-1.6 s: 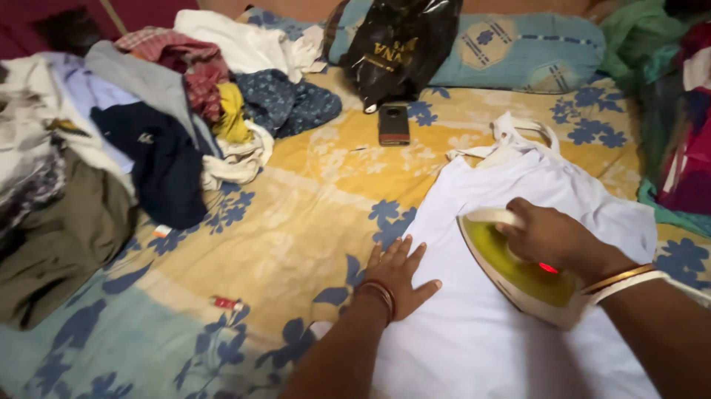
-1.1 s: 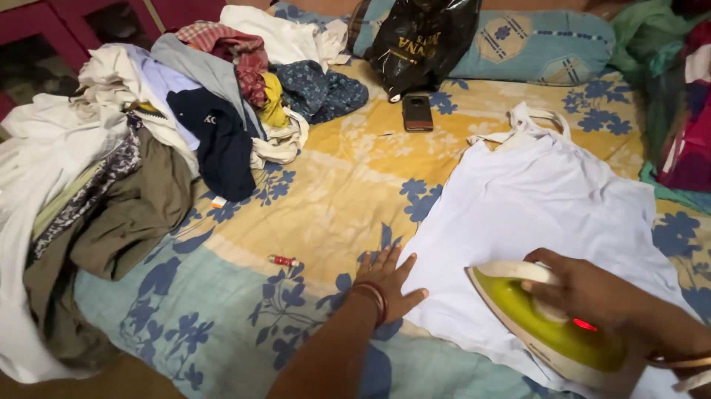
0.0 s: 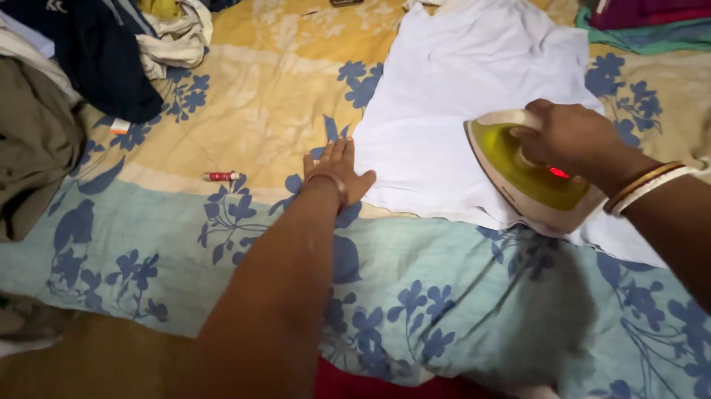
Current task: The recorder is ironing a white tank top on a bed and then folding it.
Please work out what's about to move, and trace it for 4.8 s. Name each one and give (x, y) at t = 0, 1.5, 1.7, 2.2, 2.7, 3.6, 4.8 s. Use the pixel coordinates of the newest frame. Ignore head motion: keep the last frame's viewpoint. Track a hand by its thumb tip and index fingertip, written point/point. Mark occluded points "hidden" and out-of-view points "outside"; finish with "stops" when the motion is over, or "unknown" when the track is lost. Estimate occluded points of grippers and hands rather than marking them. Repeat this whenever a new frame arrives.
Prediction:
green and white iron: (531, 172) (527, 192) (505, 171) (433, 178) (490, 204) (556, 138) (582, 133)
left hand: (377, 171)/(352, 134) (387, 157)/(367, 122) (370, 150)/(361, 129) (343, 117)/(339, 122) (379, 149)/(355, 112) (484, 172)/(473, 132) (483, 173)/(467, 130)
right hand: (511, 137)/(524, 119) (511, 159)/(518, 137) (484, 139)/(493, 117) (403, 162)/(403, 140) (465, 182)/(459, 152) (561, 96)/(577, 91) (605, 83)/(611, 68)

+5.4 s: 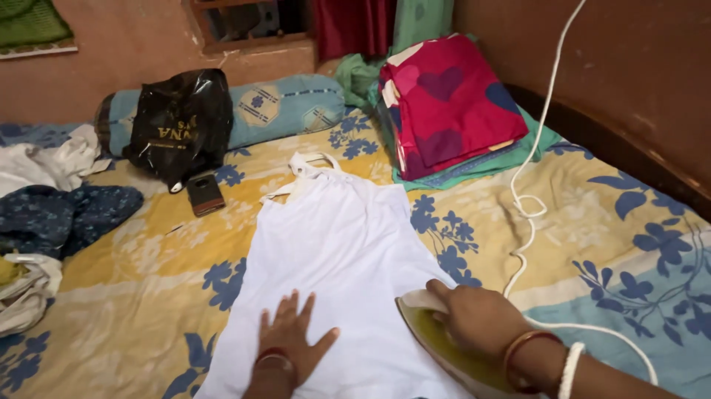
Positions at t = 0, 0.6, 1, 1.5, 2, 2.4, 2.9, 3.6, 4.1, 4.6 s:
green and white iron: (453, 341) (399, 273) (420, 319) (439, 335) (407, 314) (382, 262) (386, 326) (334, 271) (370, 346) (283, 306)
left hand: (340, 332)/(312, 289) (323, 335)/(296, 296) (320, 334)/(293, 297) (317, 373)/(287, 338) (307, 365)/(281, 343) (315, 353)/(273, 320) (300, 316)/(264, 290) (292, 315)/(259, 289) (274, 352)/(244, 320) (270, 342)/(227, 310)
right hand: (436, 317)/(429, 294) (393, 233)/(395, 232) (396, 290)/(397, 271) (416, 305)/(424, 286) (392, 277)/(411, 272) (362, 235)/(377, 229) (360, 301)/(368, 279) (313, 247)/(327, 235) (339, 317)/(354, 301) (254, 284)/(271, 270)

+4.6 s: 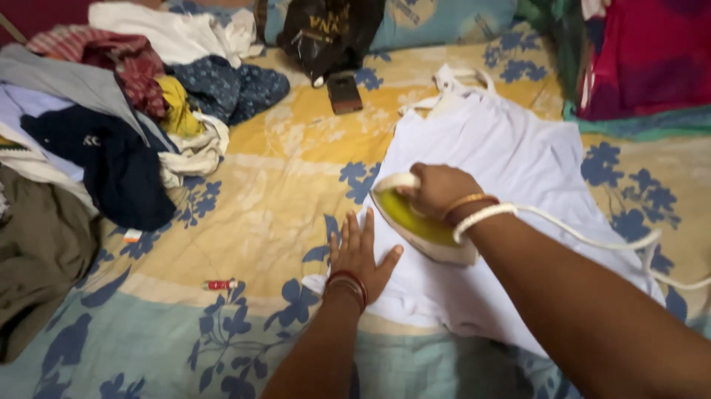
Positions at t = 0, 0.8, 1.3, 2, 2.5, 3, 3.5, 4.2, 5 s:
green and white iron: (420, 219) (386, 280) (496, 307) (529, 241) (533, 294) (570, 225) (570, 282) (681, 233) (648, 232)
white tank top: (489, 205) (489, 205) (489, 205) (489, 205) (489, 205) (489, 205) (489, 205) (489, 205) (450, 216)
left hand: (398, 248)/(364, 209) (274, 199)/(285, 197) (395, 235)/(386, 209) (450, 284)/(420, 234) (456, 276)/(413, 232) (457, 273)/(412, 228) (457, 267)/(413, 225) (456, 269)/(412, 224) (424, 304)/(412, 263)
right hand: (400, 191)/(414, 183) (353, 270)/(360, 254) (472, 291)/(478, 262) (513, 204)/(532, 202) (520, 262)/(532, 248) (564, 185)/(589, 175) (569, 246)/(584, 242) (610, 236)/(630, 216) (571, 293)/(577, 294)

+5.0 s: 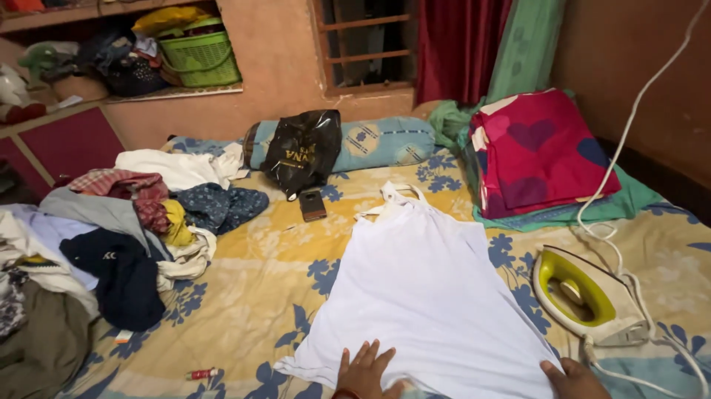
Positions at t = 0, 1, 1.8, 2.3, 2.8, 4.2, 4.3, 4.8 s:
white tank top: (417, 299) (418, 316) (409, 315) (418, 324) (426, 278) (413, 285) (415, 287) (424, 299)
left hand: (403, 391)/(388, 350) (421, 349)/(411, 322) (337, 284)/(325, 287) (345, 296)/(330, 305) (311, 195)/(305, 201) (288, 211)/(287, 212) (303, 223)/(300, 222) (346, 255)/(327, 222)
right hand: (543, 367)/(551, 368) (453, 346)/(458, 321) (486, 256)/(499, 251) (486, 294)/(506, 295) (523, 187)/(535, 184) (518, 223)/(527, 223) (510, 225)/(520, 226) (493, 239)/(502, 225)

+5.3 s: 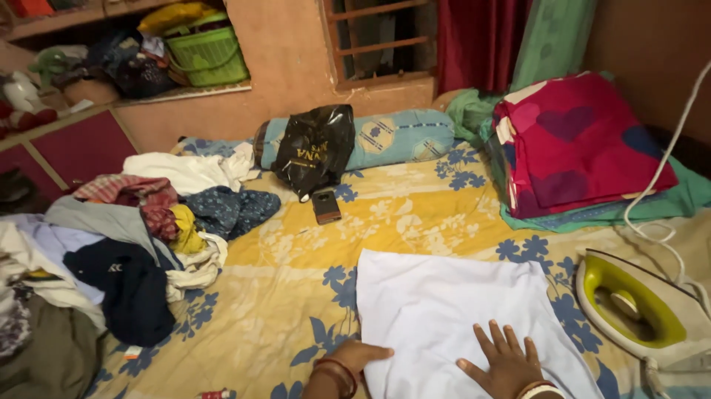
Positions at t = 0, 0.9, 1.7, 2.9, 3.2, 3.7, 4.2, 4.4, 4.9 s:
green and white iron: (638, 310) (638, 310) (638, 310) (655, 313) (645, 308) (635, 320) (474, 388) (442, 357) (401, 297)
left hand: (387, 346)/(376, 352) (428, 364)/(418, 323) outside/(459, 389) (591, 362)/(535, 302) (570, 356)/(518, 304) (476, 364)/(438, 321) outside/(379, 356) outside/(370, 353) outside/(361, 351)
right hand: (461, 365)/(479, 327) (478, 396)/(485, 375) outside/(485, 359) (618, 327)/(619, 321) (606, 331)/(612, 328) (624, 304)/(647, 304) (459, 360)/(475, 352) (429, 326)/(452, 327) (388, 271)/(409, 266)

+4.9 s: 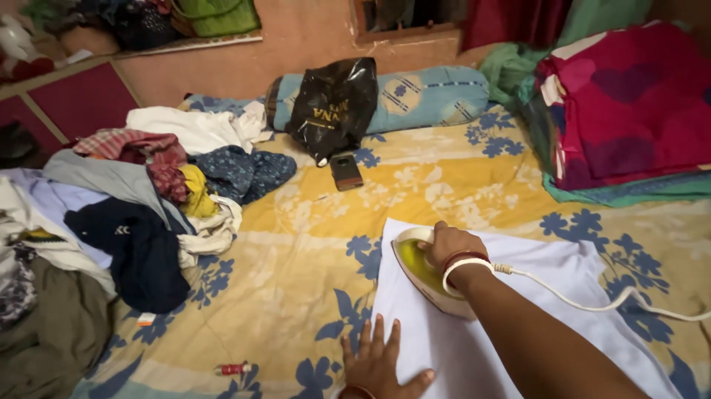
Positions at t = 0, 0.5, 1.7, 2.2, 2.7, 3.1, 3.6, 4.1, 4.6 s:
green and white iron: (431, 269) (462, 340) (464, 322) (456, 350) outside outside (613, 355) (567, 277) (607, 317)
left hand: (430, 377)/(391, 323) (420, 343)/(385, 310) (409, 341)/(375, 307) (378, 334)/(371, 315) (340, 289)/(359, 286) (366, 280)/(391, 279) (485, 361)/(456, 311) (497, 372)/(455, 309) (495, 370)/(453, 309)
right hand: (421, 242)/(442, 238) (439, 315)/(457, 295) (443, 295)/(458, 278) (438, 324)/(453, 305) (485, 384)/(480, 362) (473, 390)/(466, 368) (600, 335)/(610, 314) (562, 255)/(571, 242) (598, 294)/(613, 278)

